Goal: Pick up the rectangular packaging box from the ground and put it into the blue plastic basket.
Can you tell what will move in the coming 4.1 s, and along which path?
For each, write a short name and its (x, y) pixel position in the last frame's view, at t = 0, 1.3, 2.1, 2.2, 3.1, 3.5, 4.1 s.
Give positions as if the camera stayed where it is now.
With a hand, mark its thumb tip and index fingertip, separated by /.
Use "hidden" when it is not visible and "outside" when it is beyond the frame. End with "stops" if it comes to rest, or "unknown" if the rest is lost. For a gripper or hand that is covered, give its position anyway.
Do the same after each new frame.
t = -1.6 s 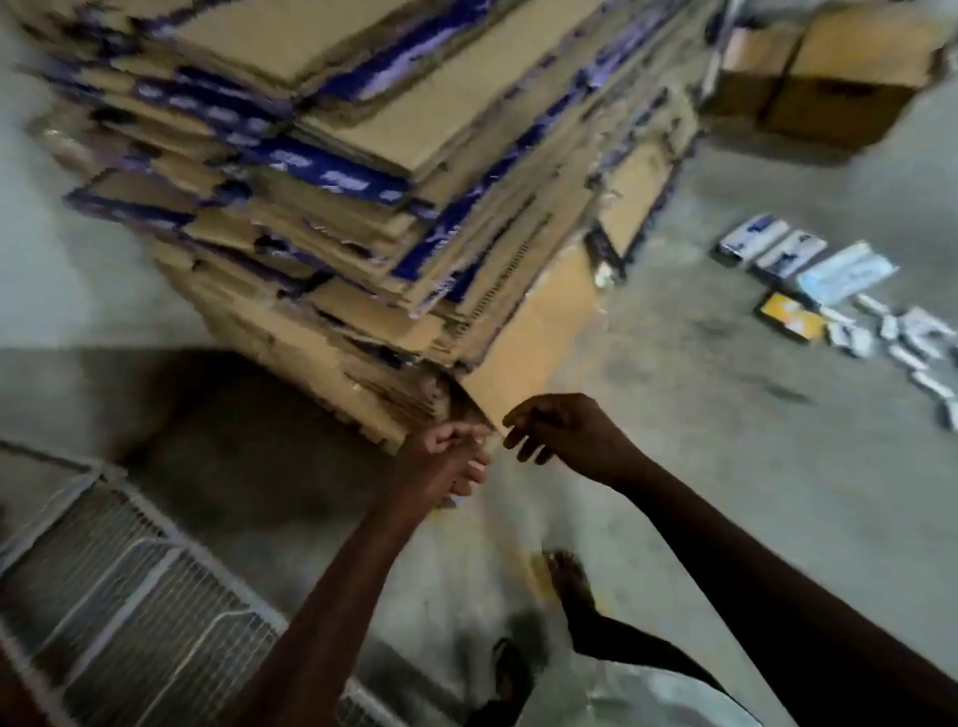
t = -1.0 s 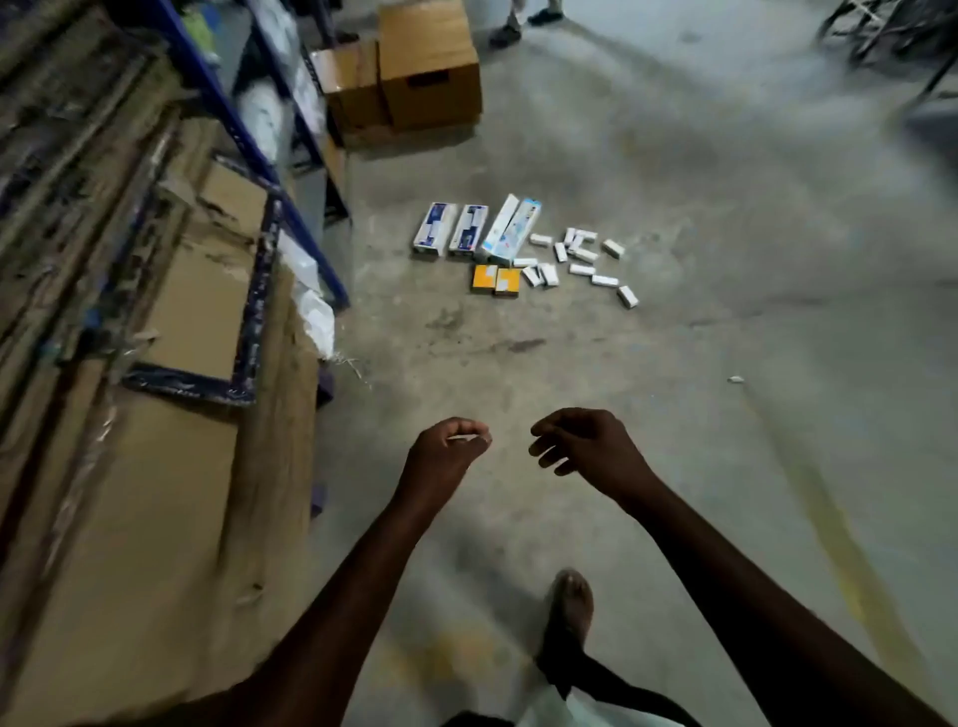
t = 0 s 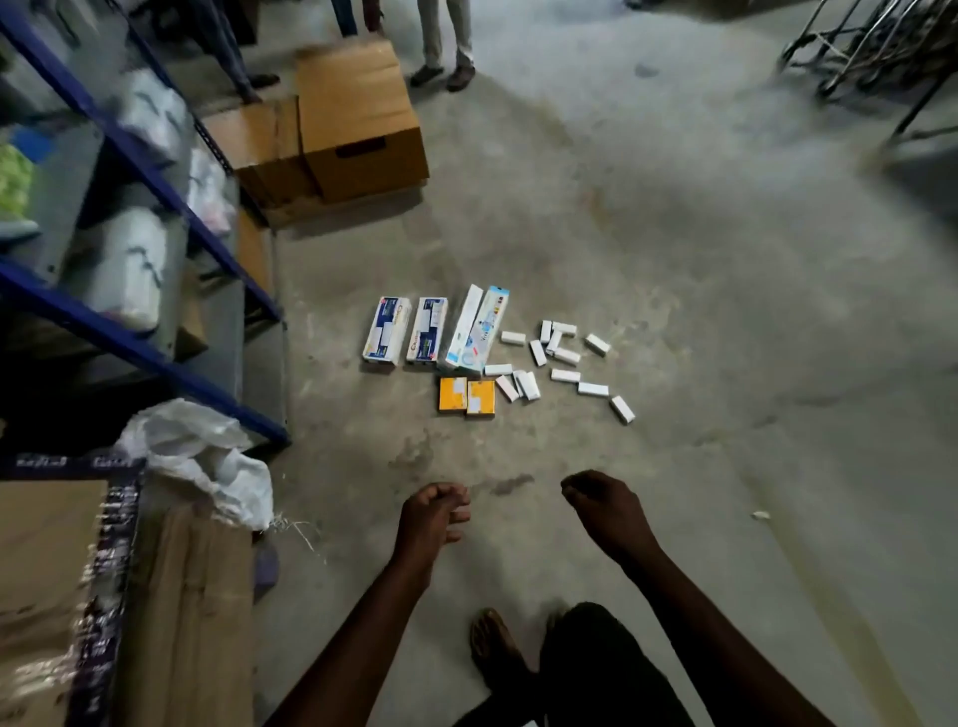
long white and light blue Viva box: (464, 325) (461, 319) (458, 329) (462, 325) (492, 261) (561, 324) outside
long white and light blue Viva box: (485, 330) (483, 320) (482, 330) (480, 325) (521, 282) (583, 366) outside
left hand: (464, 497)/(467, 497) (459, 309)/(440, 312) (464, 330)/(459, 331) (464, 323)/(459, 326) (487, 250)/(488, 251) (536, 305)/(546, 306) outside
right hand: (566, 492)/(562, 491) (469, 322)/(476, 334) (478, 324)/(475, 334) (472, 321)/(469, 330) (498, 267)/(514, 276) (540, 335)/(562, 353) outside

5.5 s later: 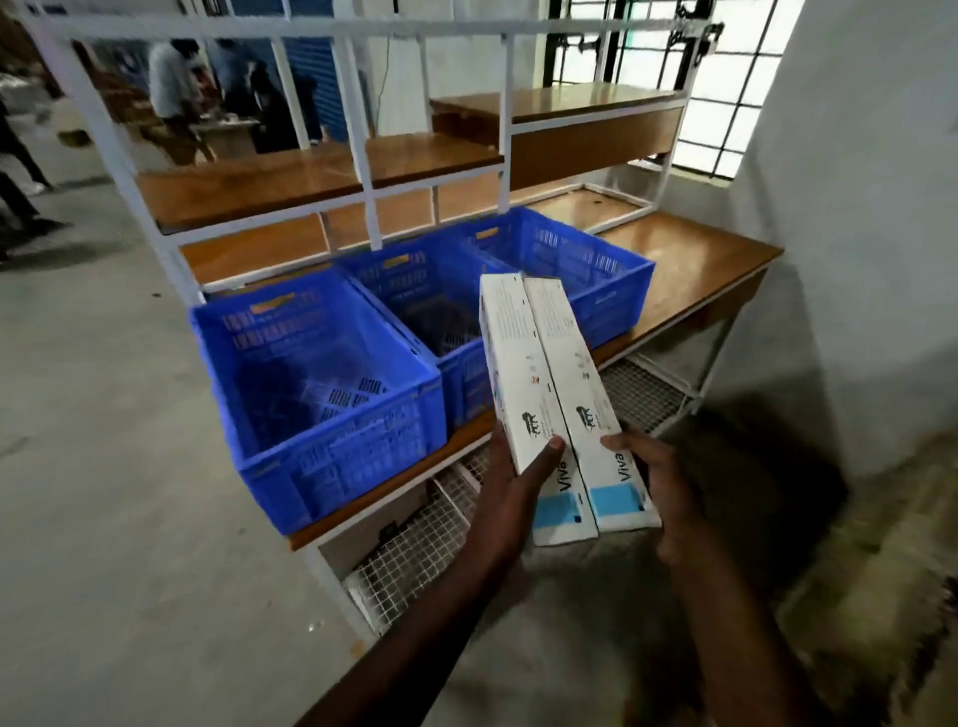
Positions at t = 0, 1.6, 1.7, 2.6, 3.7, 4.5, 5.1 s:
long white and light blue Viva box: (527, 405) (542, 226) (538, 203) hidden hidden hidden hidden
long white and light blue Viva box: (584, 402) (561, 217) (560, 200) hidden hidden hidden hidden
left hand: (557, 436)/(537, 412) (556, 264)/(550, 271) (552, 243)/(542, 246) outside/(77, 725) unknown
right hand: (601, 436)/(590, 427) (571, 255)/(573, 258) (564, 239)/(563, 239) (79, 692)/(65, 709) unknown

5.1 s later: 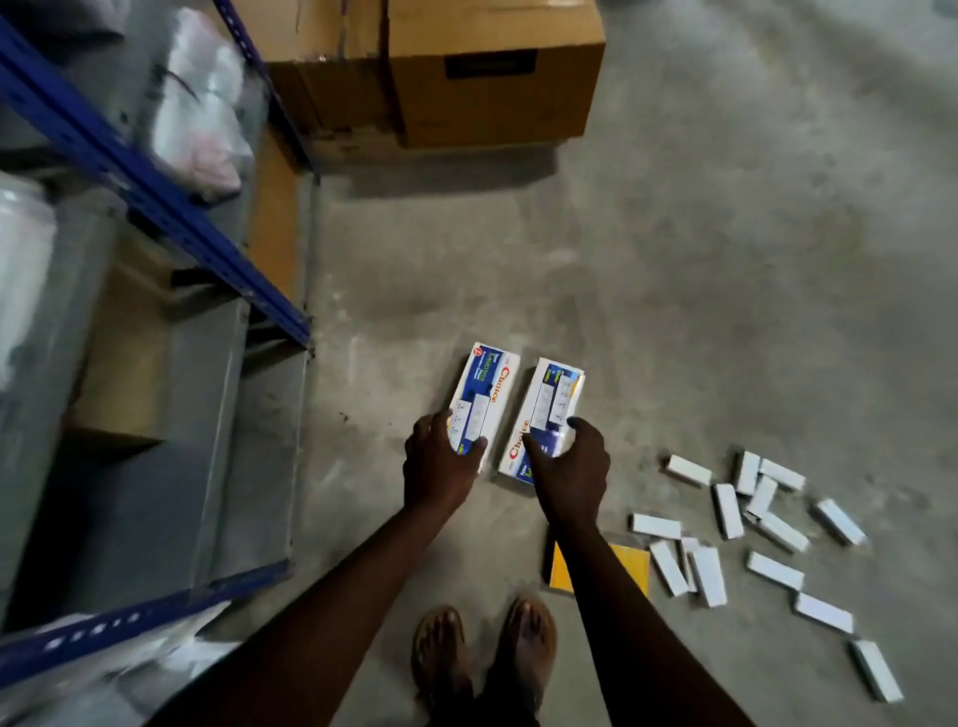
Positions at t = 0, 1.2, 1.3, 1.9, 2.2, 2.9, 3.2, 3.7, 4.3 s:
white and blue Choice box: (481, 399) (542, 374) (578, 360) hidden hidden hidden hidden hidden hidden
white and blue Choice box: (545, 415) (599, 382) (640, 361) hidden hidden hidden hidden hidden hidden
left hand: (484, 440)/(451, 415) (542, 403)/(515, 383) (583, 398)/(548, 356) unknown
right hand: (528, 440)/(568, 426) (597, 422)/(601, 399) (647, 415)/(652, 378) unknown

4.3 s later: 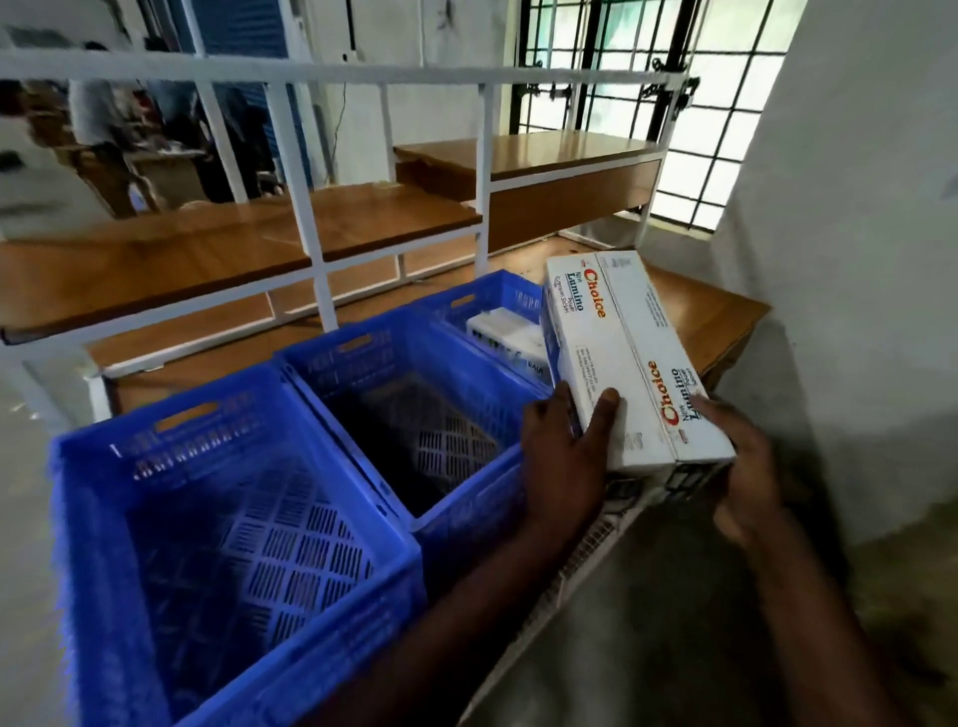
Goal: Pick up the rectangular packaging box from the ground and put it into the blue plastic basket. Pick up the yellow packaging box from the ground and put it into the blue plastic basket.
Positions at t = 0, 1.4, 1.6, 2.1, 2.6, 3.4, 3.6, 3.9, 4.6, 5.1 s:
white and blue Choice box: (603, 364) (486, 312) (485, 316) (479, 296) hidden hidden hidden hidden hidden hidden
white and blue Choice box: (666, 360) (520, 284) (509, 291) (509, 291) hidden hidden hidden hidden hidden hidden
left hand: (608, 388)/(594, 379) (514, 341)/(509, 346) (512, 344)/(502, 341) (478, 323)/(471, 317) outside unknown
right hand: (687, 396)/(664, 391) (527, 372)/(501, 334) (561, 362)/(558, 349) (490, 311)/(487, 317) outside unknown

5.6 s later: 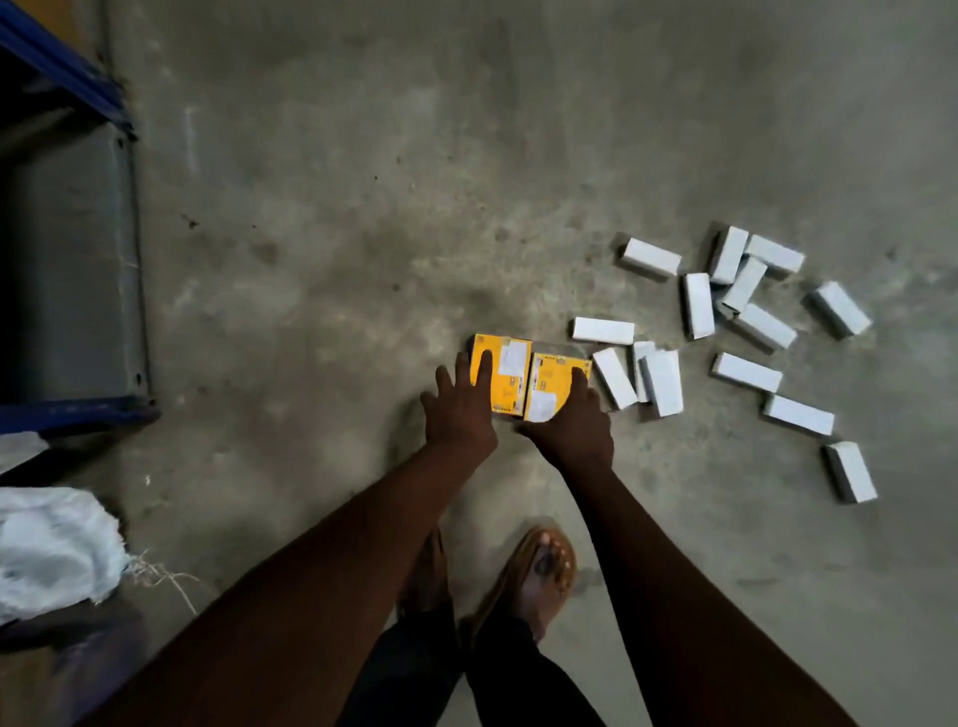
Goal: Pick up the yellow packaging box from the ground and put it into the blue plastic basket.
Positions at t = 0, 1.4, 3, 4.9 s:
yellow and grey box: (500, 373) outside hidden hidden
yellow and grey box: (557, 387) outside hidden hidden

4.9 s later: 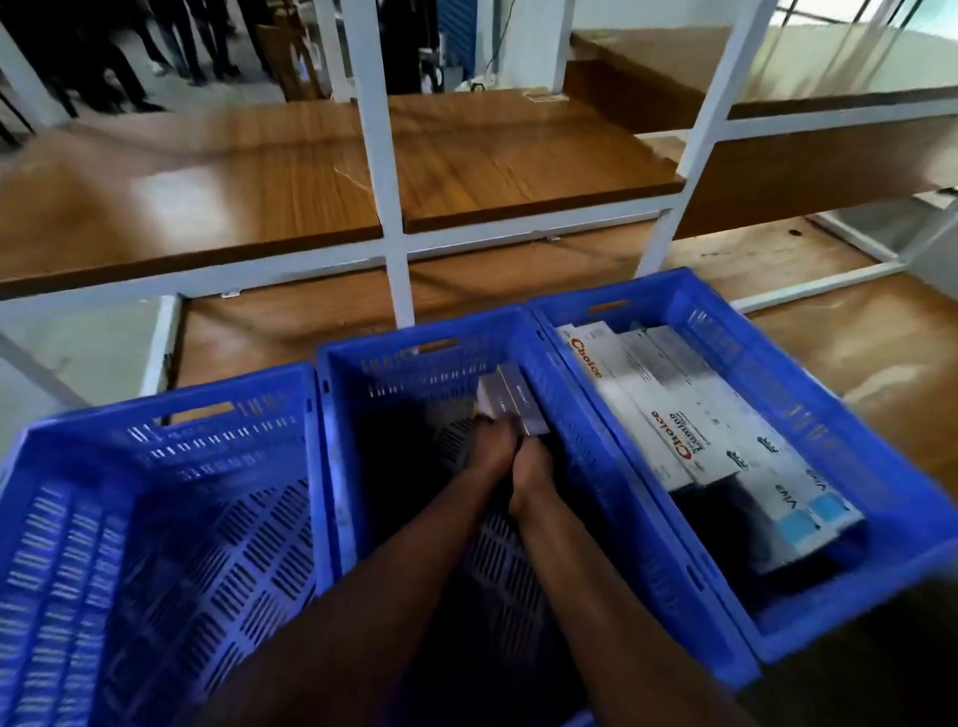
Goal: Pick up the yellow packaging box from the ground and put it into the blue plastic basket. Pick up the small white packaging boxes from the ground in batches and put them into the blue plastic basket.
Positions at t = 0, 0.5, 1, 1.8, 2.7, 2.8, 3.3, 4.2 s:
yellow and grey box: hidden (495, 378) (460, 402) hidden hidden hidden hidden hidden
yellow and grey box: hidden (519, 378) (485, 400) hidden hidden hidden hidden hidden

